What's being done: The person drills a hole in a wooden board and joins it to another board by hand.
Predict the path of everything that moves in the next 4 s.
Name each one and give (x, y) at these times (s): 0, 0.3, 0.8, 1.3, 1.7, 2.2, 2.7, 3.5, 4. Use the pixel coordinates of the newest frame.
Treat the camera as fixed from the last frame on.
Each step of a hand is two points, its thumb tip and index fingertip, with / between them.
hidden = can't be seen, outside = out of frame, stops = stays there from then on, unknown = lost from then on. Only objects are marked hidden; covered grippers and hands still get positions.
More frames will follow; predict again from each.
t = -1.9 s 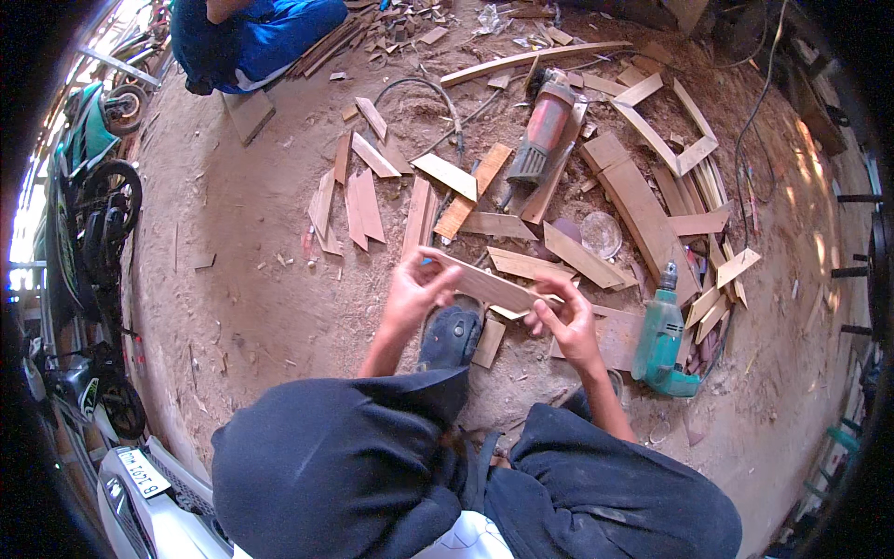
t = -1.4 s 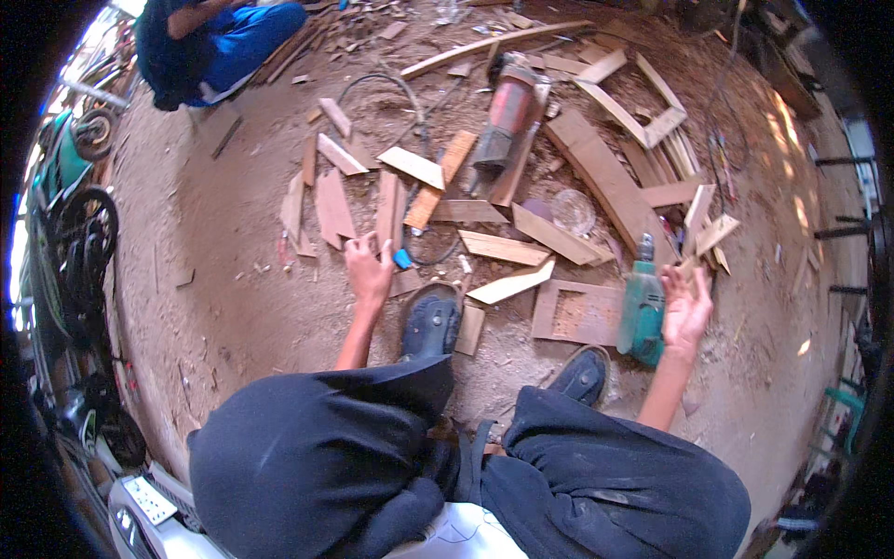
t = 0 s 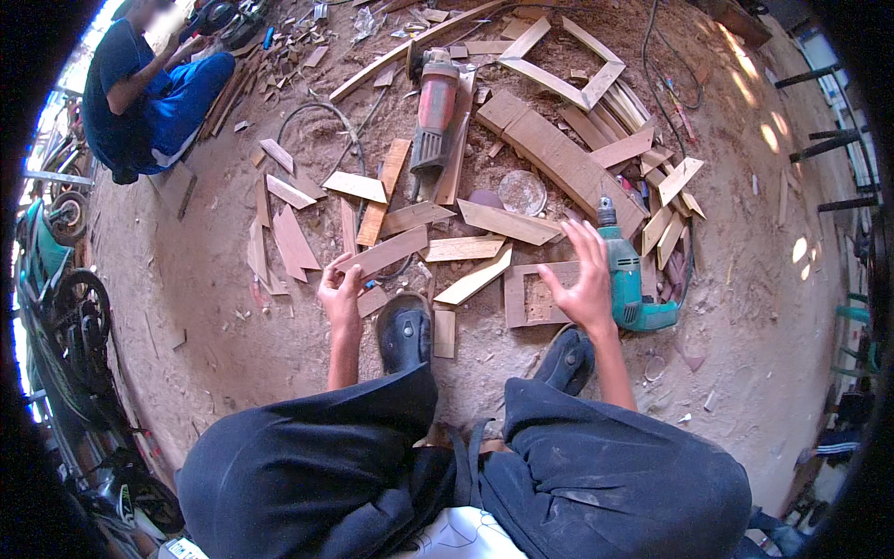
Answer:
pale mitred wood slat: (508, 222) (496, 220) (507, 222) (510, 215) (454, 288) (468, 258) (464, 258) stops
pinkish-brown wood slat: (384, 253) (345, 258) (343, 265) stops
yellowish mitred wood slat: (475, 278) (475, 278) (488, 272) (384, 243) (358, 259) stops
left hand: (360, 269)/(353, 255) (314, 269)/(288, 265) (478, 301)/(476, 282) (375, 273)/(371, 269) (431, 289)/(421, 260) (436, 291)/(439, 257) (439, 285)/(435, 258) stops
right hand: (554, 263)/(567, 227) (530, 247)/(527, 214) (543, 242)/(538, 212) (546, 247)/(541, 214) (493, 284)/(475, 268) (496, 272)/(503, 239) (529, 304)/(528, 298) (582, 333)/(624, 261) (636, 331)/(642, 291)

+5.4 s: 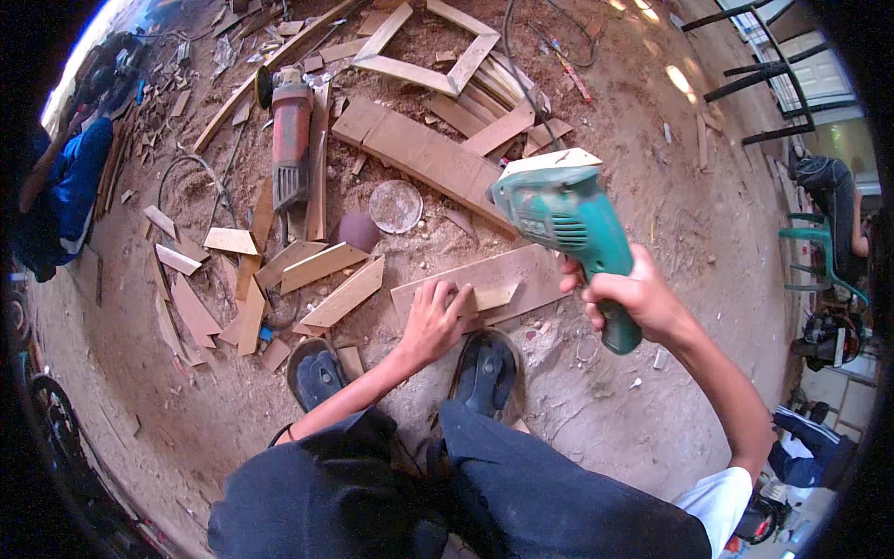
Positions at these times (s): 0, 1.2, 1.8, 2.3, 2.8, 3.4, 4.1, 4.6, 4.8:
green electric drill: (566, 217) (723, 244) (715, 265) (706, 274) (583, 334) (569, 337) stops
pale mitred wood slat: (485, 298) (467, 288) (453, 292) (453, 292) (461, 289) stops
light brown mitred wood slat: (546, 238) (546, 238) (552, 179) (566, 166) (549, 168) stops
left hand: (469, 318)/(469, 286) (460, 299)/(458, 271) (547, 233)/(573, 229) (560, 228)/(584, 199) (442, 312)/(448, 289) stops
right hand: (588, 289)/(575, 277) (711, 331)/(706, 281) (692, 367)/(684, 313) (685, 372)/(680, 323) (599, 420)/(584, 392) (588, 423)/(572, 394) stops

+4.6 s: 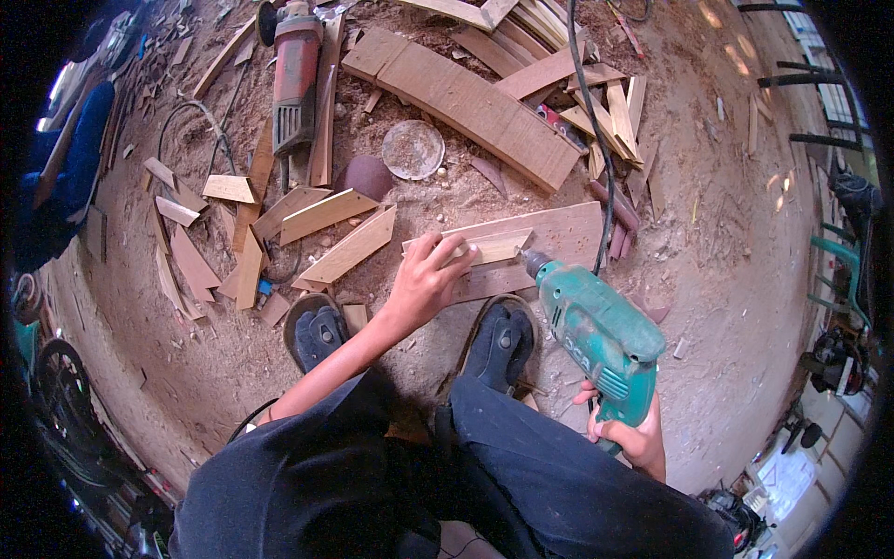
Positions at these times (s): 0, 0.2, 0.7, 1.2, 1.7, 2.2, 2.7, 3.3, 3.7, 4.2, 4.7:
green electric drill: (601, 331) (598, 331) (594, 321) (612, 300) (607, 295) (612, 305) (597, 305) (593, 308) (593, 309) (593, 305) (594, 301)
right hand: (601, 425)/(590, 386) (600, 425)/(589, 386) (604, 416)/(591, 383) (627, 385)/(615, 357) (623, 386)/(607, 355) (614, 394)/(605, 374) (603, 389)/(601, 378) (599, 392)/(599, 384) (600, 391)/(599, 382) (601, 393)/(601, 382) (601, 379)/(603, 370)

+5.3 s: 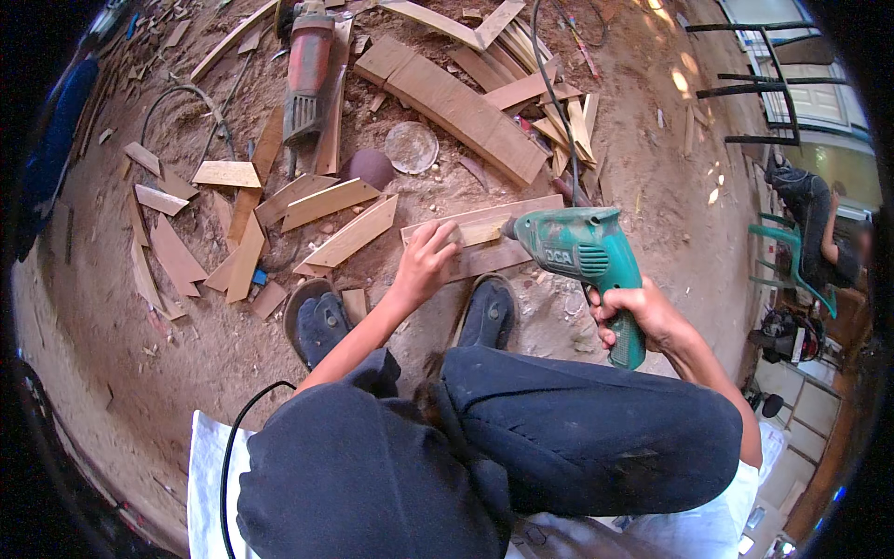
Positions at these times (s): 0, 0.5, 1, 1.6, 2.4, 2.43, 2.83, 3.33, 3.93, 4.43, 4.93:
green electric drill: (580, 249) (569, 264) (575, 267) (575, 270) (569, 273) (569, 274) (573, 276) (593, 280) (588, 276) (585, 283) (540, 227)
left hand: (449, 259)/(460, 247) (446, 259)/(455, 246) (453, 261)/(463, 247) (456, 262)/(465, 247) (457, 262)/(466, 247) (456, 261)/(465, 247) (455, 263)/(467, 248) (455, 261)/(467, 246) (432, 262)/(424, 228) (441, 261)/(433, 230) (413, 261)/(424, 234)
right hand: (595, 306)/(596, 304) (582, 327)/(583, 309) (592, 334)/(590, 317) (591, 336)/(580, 321) (589, 345)/(586, 334) (591, 346)/(587, 335) (592, 351)/(591, 343) (614, 362)/(597, 332) (611, 362)/(594, 330) (607, 368)/(592, 343) (567, 318)/(553, 292)

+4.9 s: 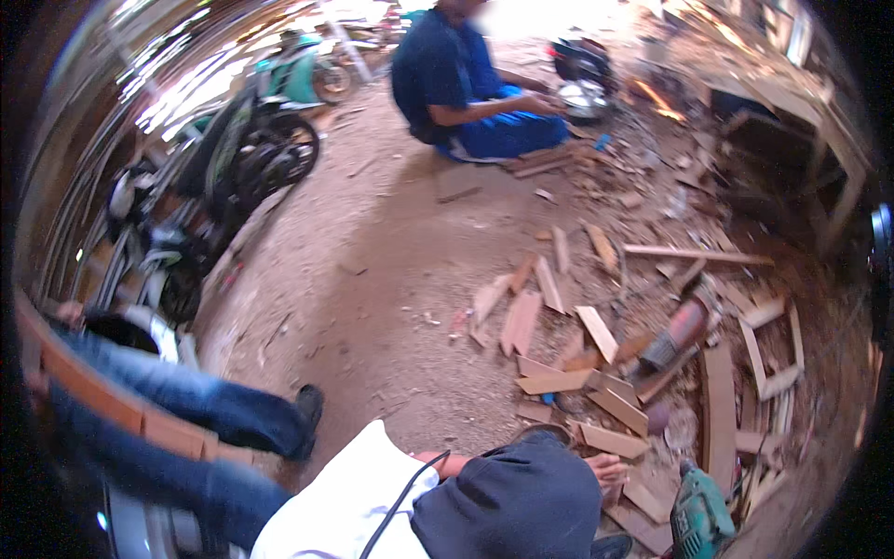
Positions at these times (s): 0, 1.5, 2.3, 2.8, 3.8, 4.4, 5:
green electric drill: (700, 514) (678, 536) (680, 548) (676, 548) (679, 549) (673, 552) (655, 551)
left hand: (601, 483)/(627, 475) (598, 489)/(633, 477) (618, 488)/(638, 472) (612, 482)/(640, 470) (622, 487)/(639, 469) (611, 490)/(632, 472) (622, 495)/(640, 477)
right hand: outside/(666, 556) outside outside outside outside outside outside

